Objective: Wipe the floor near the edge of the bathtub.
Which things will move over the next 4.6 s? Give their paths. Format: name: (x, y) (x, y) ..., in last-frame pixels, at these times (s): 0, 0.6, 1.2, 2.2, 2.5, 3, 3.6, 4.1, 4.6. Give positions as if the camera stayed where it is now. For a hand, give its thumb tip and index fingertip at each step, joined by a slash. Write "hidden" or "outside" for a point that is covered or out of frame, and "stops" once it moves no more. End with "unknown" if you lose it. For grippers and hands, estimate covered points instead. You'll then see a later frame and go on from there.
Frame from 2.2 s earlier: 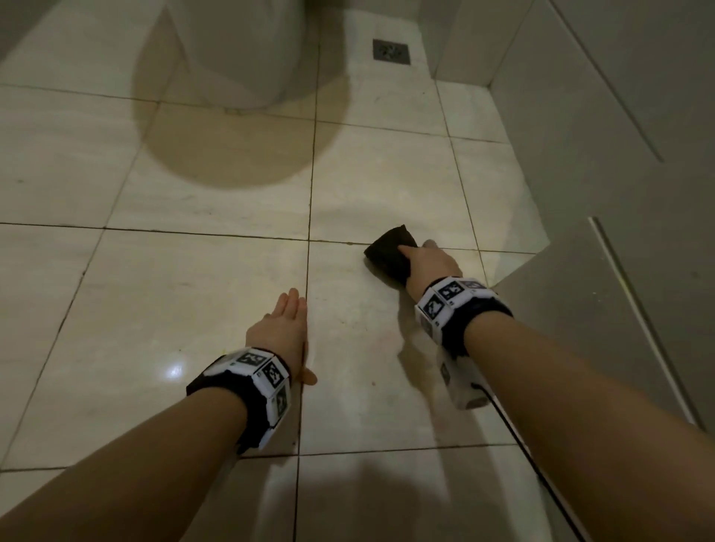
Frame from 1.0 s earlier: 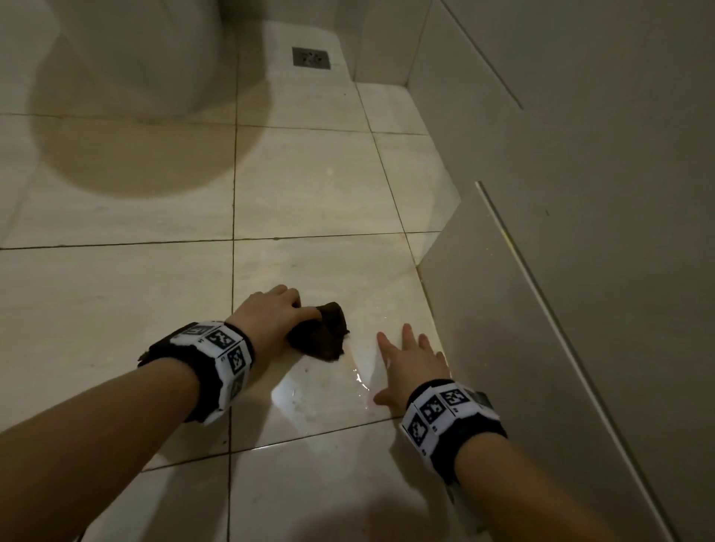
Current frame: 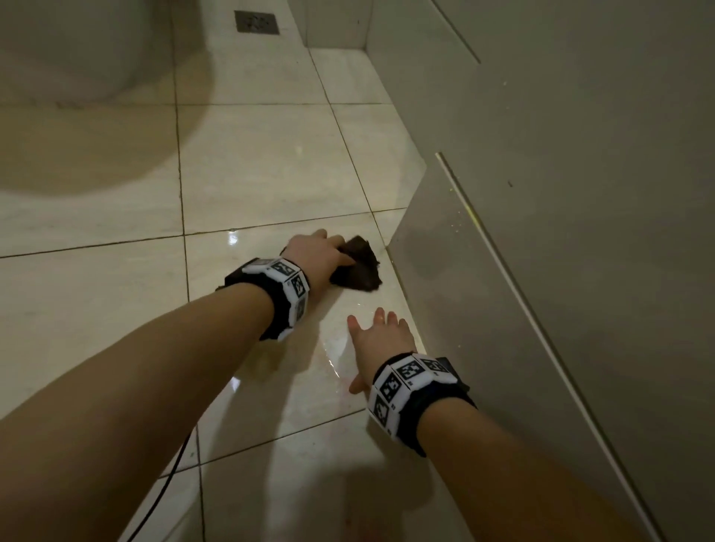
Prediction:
dark brown cleaning cloth: (355, 265) (364, 228) (338, 296) (279, 295) (289, 264) (222, 352) (214, 452) (200, 441) (331, 334)
left hand: (341, 271)/(358, 255) (344, 253)/(369, 231) (258, 331)/(256, 250) (196, 395)/(186, 289) (190, 394)/(173, 309) (174, 424)/(169, 310) (175, 432)/(163, 317) (130, 448)/(149, 326) (186, 500)/(200, 364)
right hand: (357, 363)/(352, 313) (359, 351)/(355, 314) (368, 313)/(344, 265) (289, 328)/(284, 295) (303, 294)/(300, 256) (244, 355)/(208, 325) (249, 467)/(201, 448) (247, 473)/(195, 452) (352, 371)/(325, 315)

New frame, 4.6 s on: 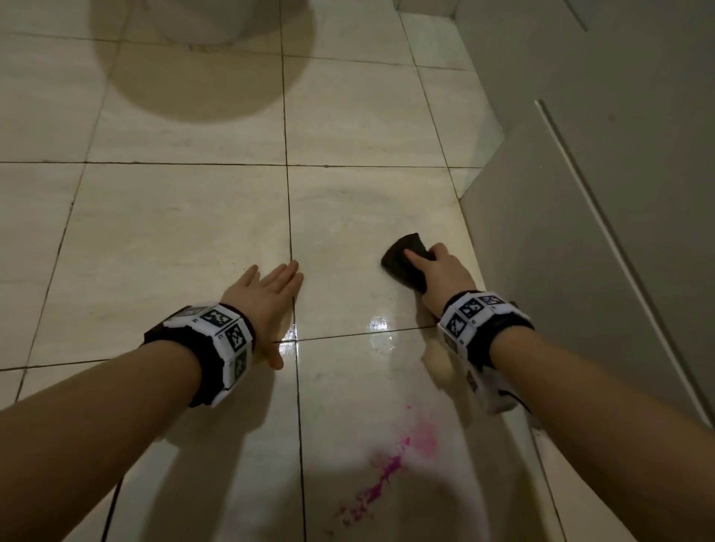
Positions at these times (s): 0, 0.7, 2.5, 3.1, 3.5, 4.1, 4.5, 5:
dark brown cleaning cloth: (407, 262) (468, 270) (466, 371) (419, 430) (464, 450) (338, 355) (341, 355) (399, 522)
left hand: (285, 365)/(300, 268) (286, 366)/(297, 275) (343, 403)/(350, 317) (373, 453)/(371, 382) (406, 465)/(417, 429) (313, 392)/(312, 344) (324, 386)/(347, 334) outside/(405, 490)
right hand: (422, 295)/(403, 246) (476, 305)/(482, 263) (498, 406)/(477, 366) (436, 479)/(417, 416) (493, 453)/(472, 423) (492, 433)/(474, 398) (492, 441)/(476, 412) (501, 475)/(479, 448)

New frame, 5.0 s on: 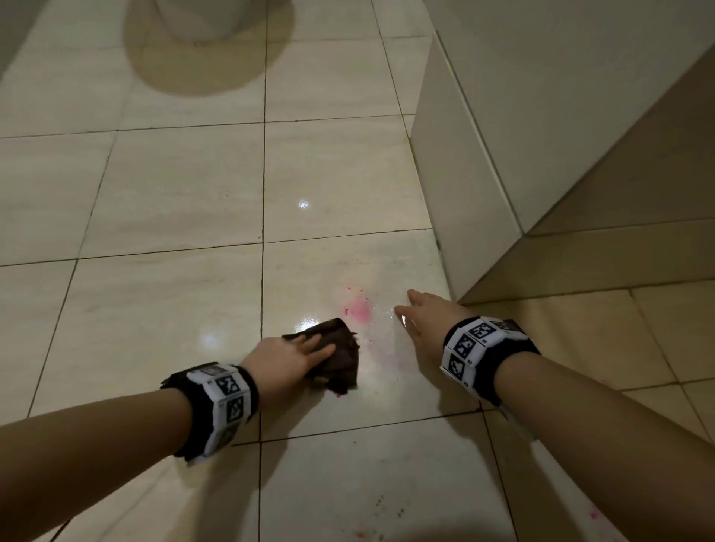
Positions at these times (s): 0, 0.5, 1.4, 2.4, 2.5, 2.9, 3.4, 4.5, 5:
dark brown cleaning cloth: (328, 355) (308, 353) (372, 362) (394, 352) (405, 374) (370, 393) (390, 243) (428, 321) (396, 312)
left hand: (315, 370)/(336, 337) (291, 377)/(287, 373) (366, 391)/(379, 354) (382, 402)/(403, 355) (395, 429)/(412, 389) (308, 338)/(311, 275) (299, 359)/(302, 283) (297, 355)/(299, 287) (266, 383)/(294, 296)
right hand: (418, 332)/(406, 318) (420, 331)/(406, 311) (443, 327)/(433, 318) (439, 321)/(426, 308) (433, 337)/(416, 327) (388, 405)/(351, 375) (411, 261)/(401, 228) (448, 361)/(431, 318) (420, 341)/(403, 299)

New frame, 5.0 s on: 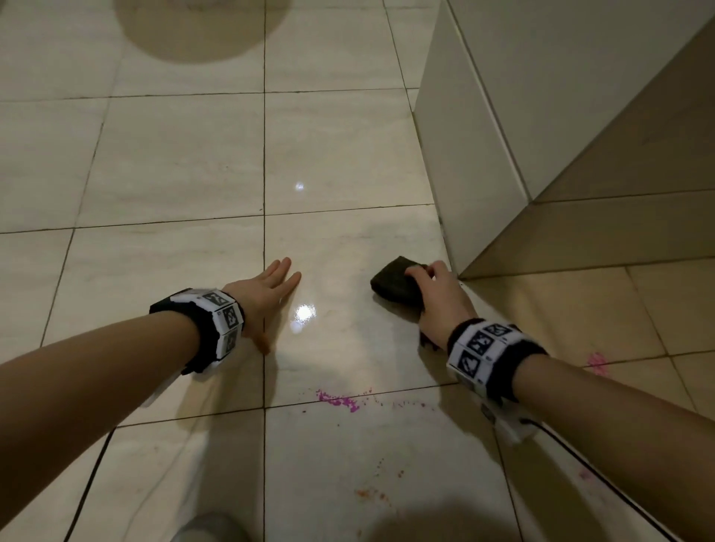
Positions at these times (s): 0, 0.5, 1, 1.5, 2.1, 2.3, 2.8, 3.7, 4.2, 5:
dark brown cleaning cloth: (399, 284) (338, 408) (311, 425) (361, 316) (425, 324) (425, 332) (415, 439) (500, 291) (433, 329) (415, 365)
left hand: (269, 353)/(296, 268) (268, 352)/(296, 267) (268, 353)/(298, 268) (306, 366)/(334, 283) (362, 381)/(404, 308) (380, 353)/(402, 311) (390, 353)/(402, 322) (406, 389)/(404, 342) (333, 393)/(343, 352) (396, 379)/(404, 338)
right hand: (423, 312)/(406, 271) (368, 420)/(333, 385) (340, 444)/(323, 442) (381, 334)/(355, 306) (447, 358)/(423, 319) (449, 368)/(423, 328) (447, 468)/(406, 423) (517, 299)/(511, 269) (458, 333)/(438, 303) (496, 380)/(465, 343)

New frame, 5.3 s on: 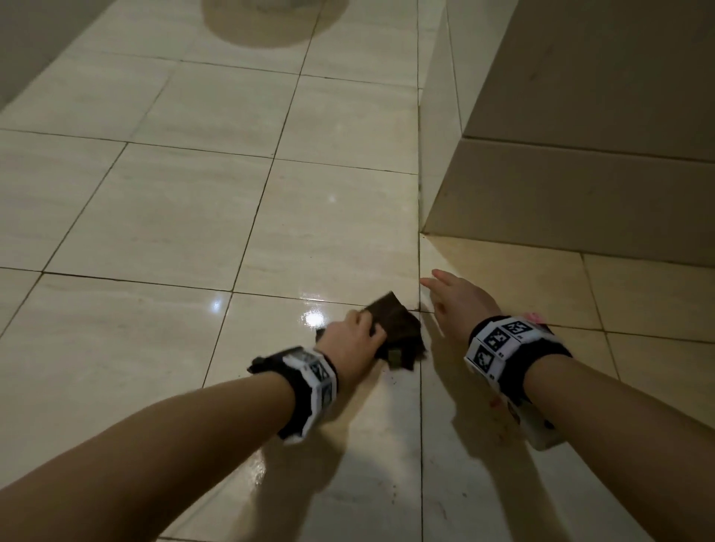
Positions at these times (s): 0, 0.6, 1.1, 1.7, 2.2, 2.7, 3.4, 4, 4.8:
dark brown cleaning cloth: (388, 330) (274, 289) (348, 376) (284, 321) (271, 436) (214, 397) (314, 401) (359, 346) (427, 464)
left hand: (365, 358)/(375, 328) (258, 309)/(264, 278) (345, 398)/(349, 358) (194, 436)/(212, 331) (177, 451)/(206, 333) (164, 447)/(204, 333) (245, 415)/(266, 326) (276, 428)/(305, 332) (276, 427)/(305, 329)
right hand: (437, 298)/(418, 271) (435, 309)/(417, 285) (399, 339)/(373, 314) (302, 327)/(283, 296) (325, 467)/(274, 452) (220, 418)/(204, 395) (330, 414)/(287, 401) (384, 338)/(348, 324) (434, 470)/(407, 467)

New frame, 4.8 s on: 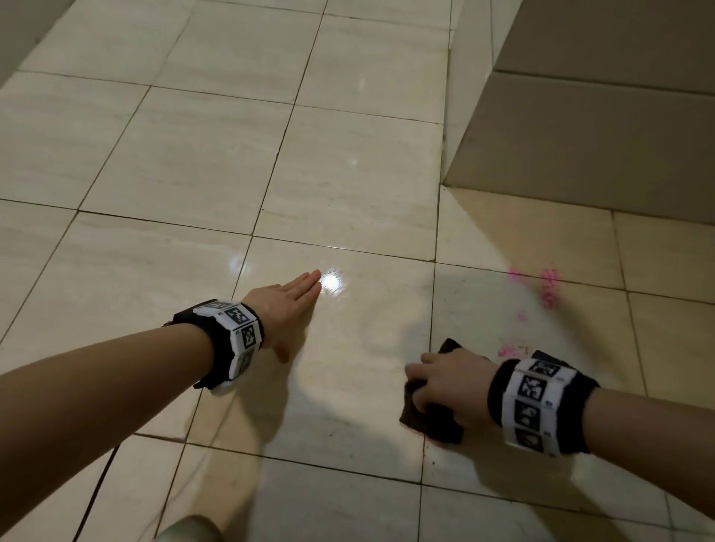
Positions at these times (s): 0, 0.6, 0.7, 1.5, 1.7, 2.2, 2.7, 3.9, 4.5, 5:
dark brown cleaning cloth: (432, 400) (396, 431) (451, 437) (522, 420) (542, 418) (561, 208) (496, 200) (569, 211) (549, 247) (546, 288)
left hand: (292, 360)/(322, 273) (298, 355)/(325, 278) (313, 343)/(338, 274) (424, 333)/(440, 280) (409, 349)/(437, 272) (428, 325)/(429, 248) (430, 324)/(432, 245) stops
right hand: (439, 405)/(413, 403) (425, 466)/(394, 462) (490, 485)/(458, 478) (534, 464)/(500, 436) (552, 414)/(534, 394) (584, 212)/(562, 195) (505, 206)/(497, 197) (587, 214)/(577, 199) (565, 254)/(552, 230) (558, 309)/(540, 263)

